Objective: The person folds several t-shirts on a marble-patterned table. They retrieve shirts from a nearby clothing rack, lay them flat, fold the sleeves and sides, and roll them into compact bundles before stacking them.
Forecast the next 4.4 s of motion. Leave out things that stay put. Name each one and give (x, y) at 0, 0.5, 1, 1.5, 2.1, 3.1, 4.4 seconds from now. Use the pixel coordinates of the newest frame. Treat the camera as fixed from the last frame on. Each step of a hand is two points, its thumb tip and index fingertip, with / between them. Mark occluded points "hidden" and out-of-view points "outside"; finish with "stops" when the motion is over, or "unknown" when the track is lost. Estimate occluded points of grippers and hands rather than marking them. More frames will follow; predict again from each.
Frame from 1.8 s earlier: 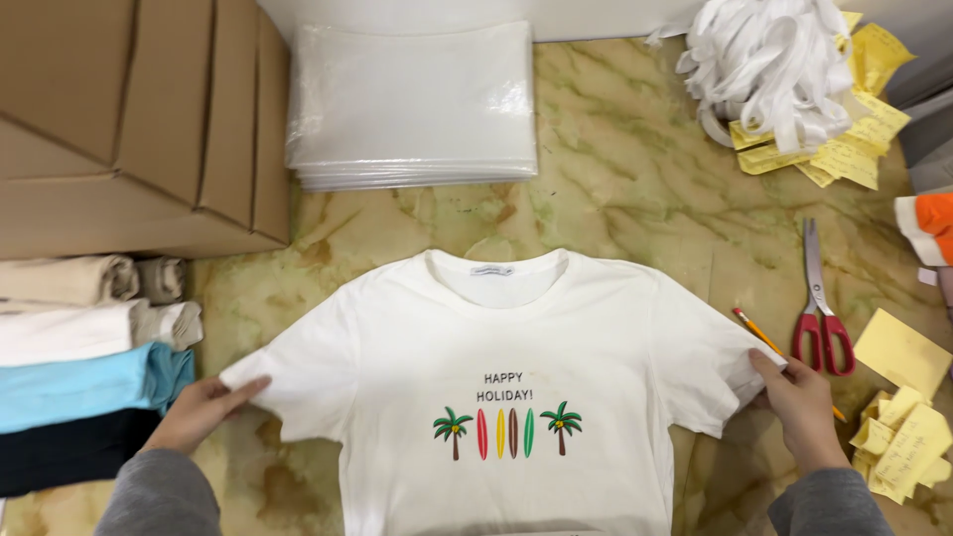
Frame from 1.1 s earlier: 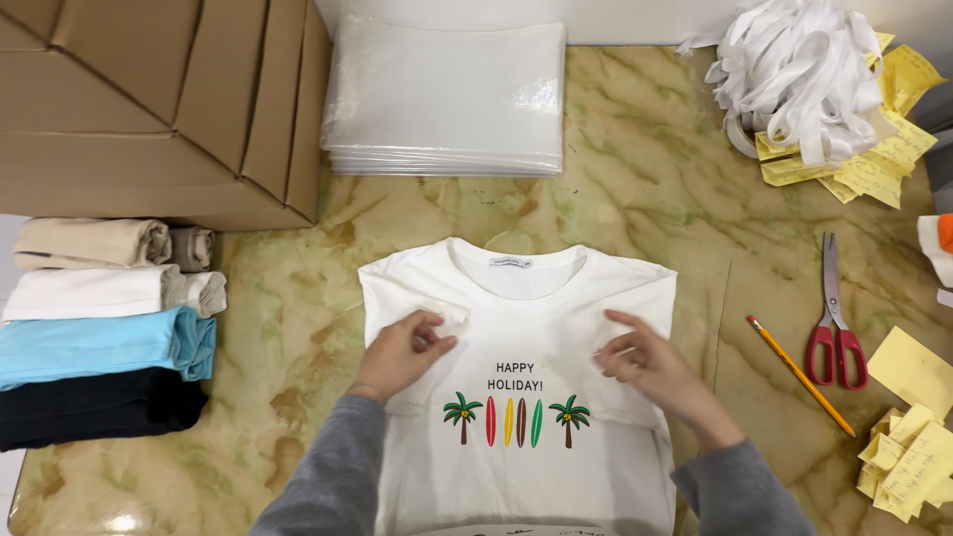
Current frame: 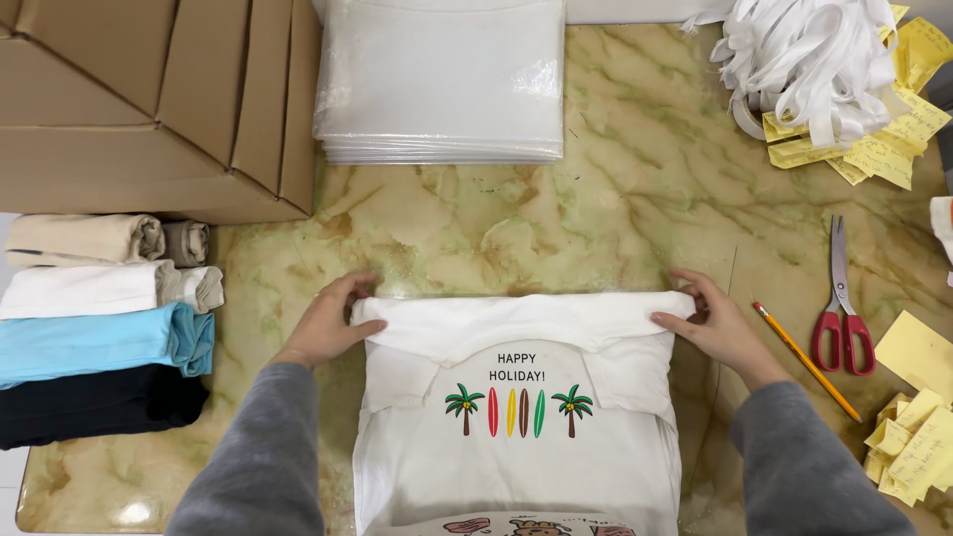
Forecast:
white Happy Holiday t-shirt: (517, 409) (514, 424) (516, 438) (518, 456) (515, 480) (517, 500) (518, 490)
left hand: (383, 328)/(378, 279) (374, 397)/(371, 367) (369, 406)/(368, 391) (379, 437)/(376, 418) (389, 466)/(384, 452) (394, 499)/(380, 482) (391, 514)/(384, 503)
right hand: (655, 319)/(671, 276) (670, 373)/(670, 359) (670, 398)/(670, 380) (666, 431)/(668, 409) (652, 457)/(654, 440) (643, 500)/(662, 481) (646, 499)/(653, 495)

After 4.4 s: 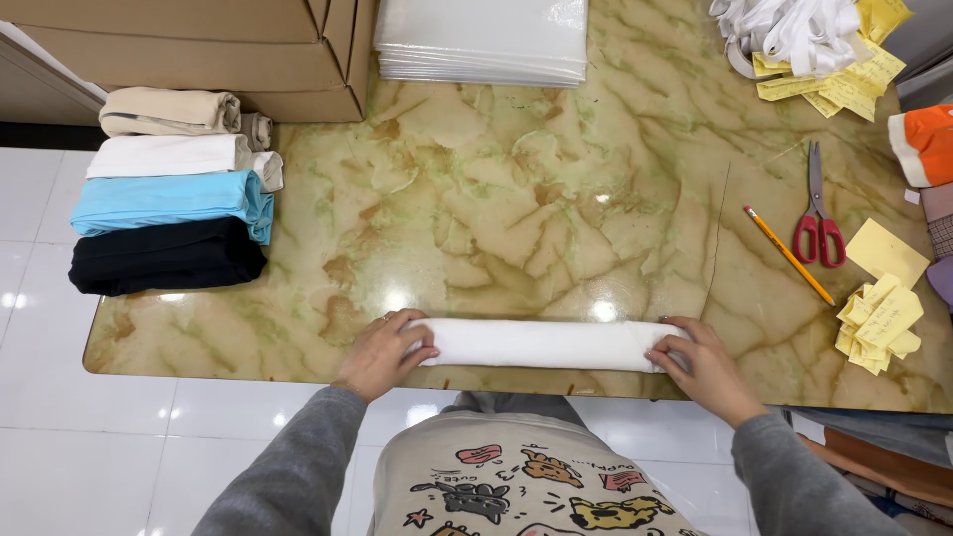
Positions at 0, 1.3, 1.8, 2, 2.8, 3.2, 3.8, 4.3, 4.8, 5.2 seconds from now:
white Happy Holiday t-shirt: (541, 344) (627, 321) (604, 307) (608, 308) (216, 168) (231, 129) (204, 125) (183, 114) (183, 114) hidden
left hand: (431, 354)/(424, 347) (595, 343)/(628, 319) (574, 307)/(618, 294) (563, 316)/(542, 244) (85, 150)/(58, 140) (127, 116)/(116, 92) (91, 126)/(73, 99) (260, 186)/(255, 171) (546, 338)/(551, 324) (767, 481)/(776, 473)
right hand: (651, 358)/(657, 357) (617, 343)/(603, 345) (659, 292)/(661, 276) (670, 300)/(709, 291) (245, 130)/(274, 135) (251, 103)/(285, 111) (214, 83)/(256, 114) (418, 230)/(419, 228) (764, 530)/(740, 518) outside

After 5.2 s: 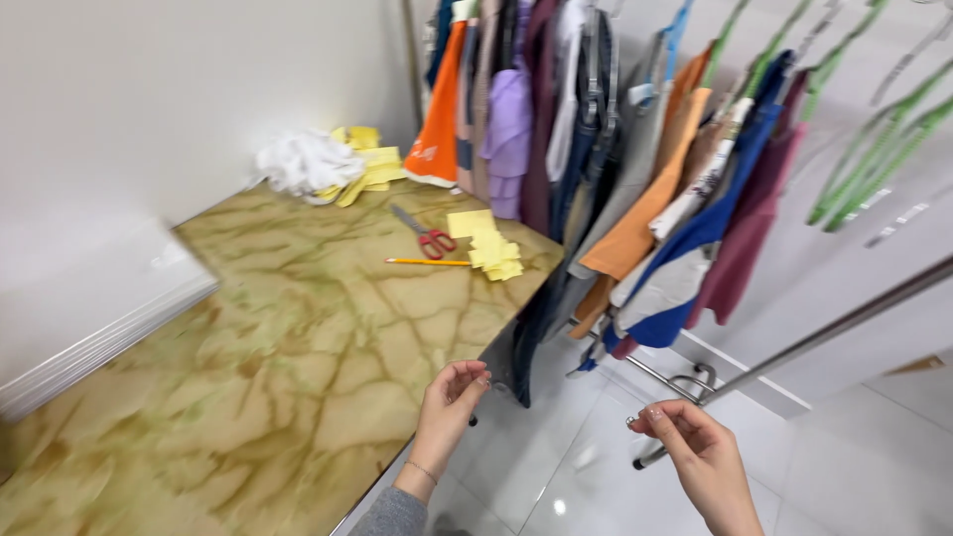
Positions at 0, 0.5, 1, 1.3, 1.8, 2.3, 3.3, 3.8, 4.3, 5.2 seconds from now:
pink t-shirt: (752, 223) (752, 223) (741, 251) (757, 245) (742, 226) (703, 292) (701, 330) (736, 411) (784, 495) (462, 514)
green plastic hanger: (823, 71) (823, 71) (825, 73) (839, 47) (834, 157) (861, 104) (810, 131) (810, 131) hidden hidden
left hand: (482, 379)/(484, 370) (639, 248)/(641, 242) (803, 128)/(787, 135) (815, 113)/(813, 145) (824, 226)/(805, 242) (753, 235)/(755, 245) (742, 261)/(757, 275) (663, 368)/(663, 366) (696, 517)/(705, 497) outside
right hand: (653, 411)/(642, 422) (749, 265)/(741, 261) (796, 109)/(804, 118) (815, 92)/(811, 100) (807, 132)/(807, 148) (864, 91)/(866, 98) (722, 317)/(729, 324) (841, 340)/(823, 341) (901, 420)/(885, 424) (627, 419)/(596, 397)

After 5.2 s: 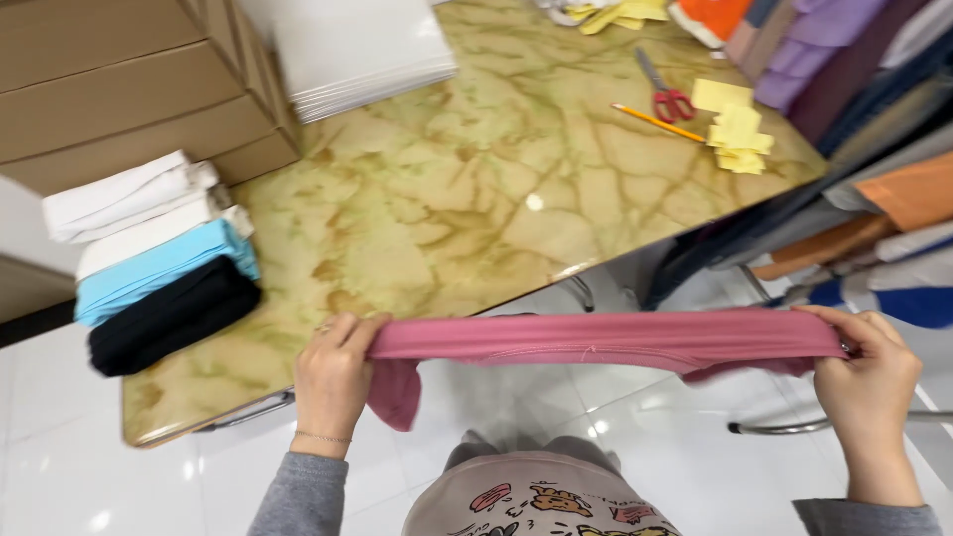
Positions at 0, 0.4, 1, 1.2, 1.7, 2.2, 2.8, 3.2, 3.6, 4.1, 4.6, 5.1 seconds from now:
pink t-shirt: (596, 339) (515, 293) (485, 186) (485, 196) (483, 190) (487, 202) (487, 205) (484, 200) (489, 187) (489, 215) (491, 216) (496, 227)
left hand: (358, 356)/(384, 315) (251, 330)/(261, 307) (303, 130)/(295, 142) (333, 167)/(324, 178) (334, 213)/(303, 207) (261, 228)/(270, 250) (257, 242)/(262, 264) (304, 165)/(302, 178) (437, 172)/(441, 182) (355, 190)/(326, 194) (337, 213)/(349, 205) (370, 211)/(371, 201)
right hand: (825, 342)/(803, 305) (769, 209)/(775, 206) (608, 50)/(615, 52) (569, 89)/(578, 94) (580, 116)/(602, 115) (650, 130)/(662, 141) (667, 101)/(680, 112) (668, 106)/(671, 113) (575, 93)/(575, 90) (562, 117)/(583, 104) (584, 125)/(577, 120) (573, 147)/(567, 138)

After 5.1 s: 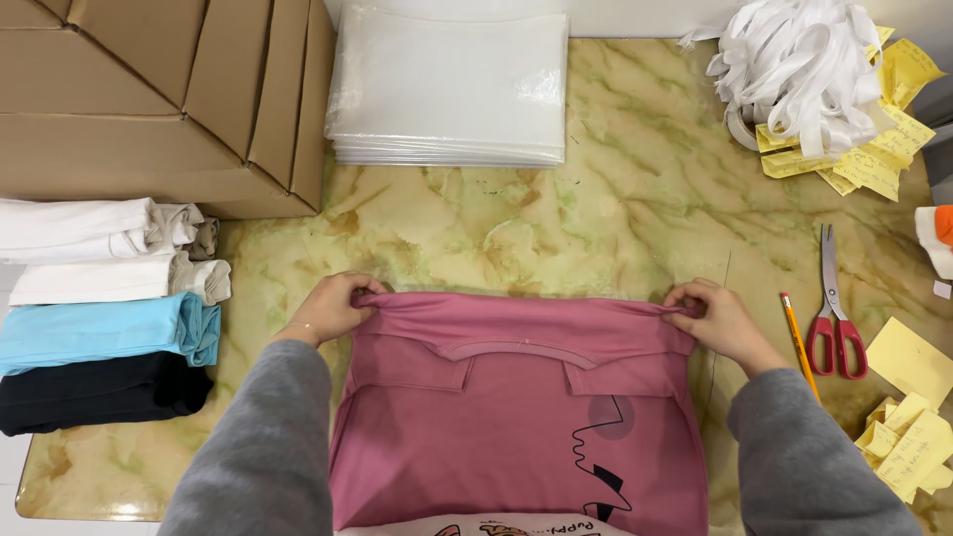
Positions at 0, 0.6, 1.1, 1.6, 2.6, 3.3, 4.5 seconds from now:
pink t-shirt: (518, 402) (514, 424) (514, 450) (510, 479) (507, 463) (506, 472) (501, 453)
left hand: (375, 315)/(384, 295) (372, 362)/(380, 318) (379, 423)/(360, 411) (368, 490)/(353, 455) (367, 441)/(362, 383) (365, 453)/(369, 417) (370, 450)/(340, 434)
right hand: (665, 322)/(663, 306) (655, 360)/(662, 314) (660, 425)/(670, 422) (660, 499)/(668, 465) (667, 431)/(673, 383) (666, 441)/(662, 389) (637, 446)/(648, 390)

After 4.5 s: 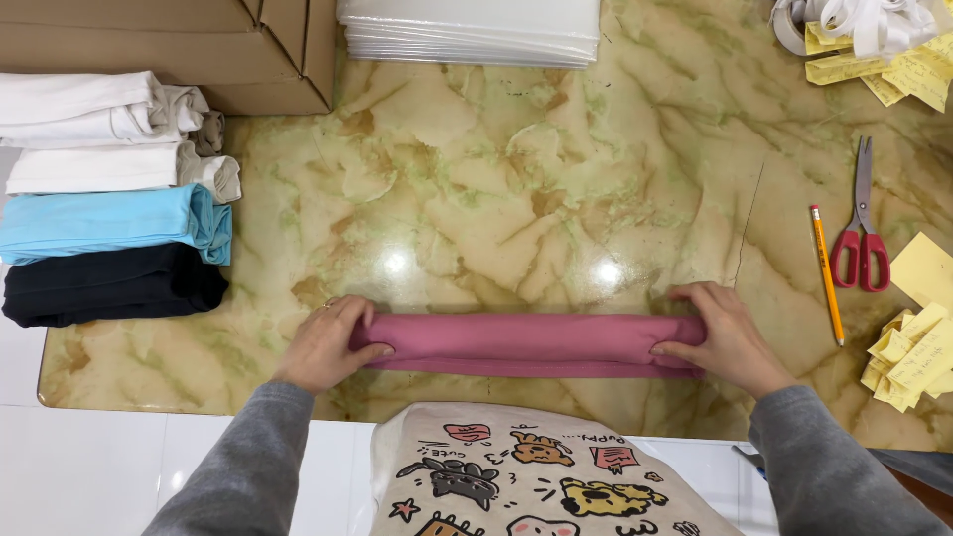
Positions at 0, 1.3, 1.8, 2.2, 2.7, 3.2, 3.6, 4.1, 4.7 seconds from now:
pink t-shirt: (529, 344) (589, 315) (602, 314) (546, 299) (194, 271) (103, 176) (93, 168) (93, 168) hidden
left hand: (391, 350)/(361, 333) (642, 358)/(637, 308) (592, 360)/(610, 315) (470, 327)/(460, 259) (100, 279)/(53, 244) (16, 181)/outside (34, 224)/(26, 197) (405, 420)/(430, 431) outside
right hand: (657, 352)/(670, 299) (544, 330)/(534, 315) (755, 338)/(745, 342) (606, 273)/(607, 280) (283, 240)/(295, 253) (156, 146)/(219, 147) (373, 308)/(377, 297) outside outside

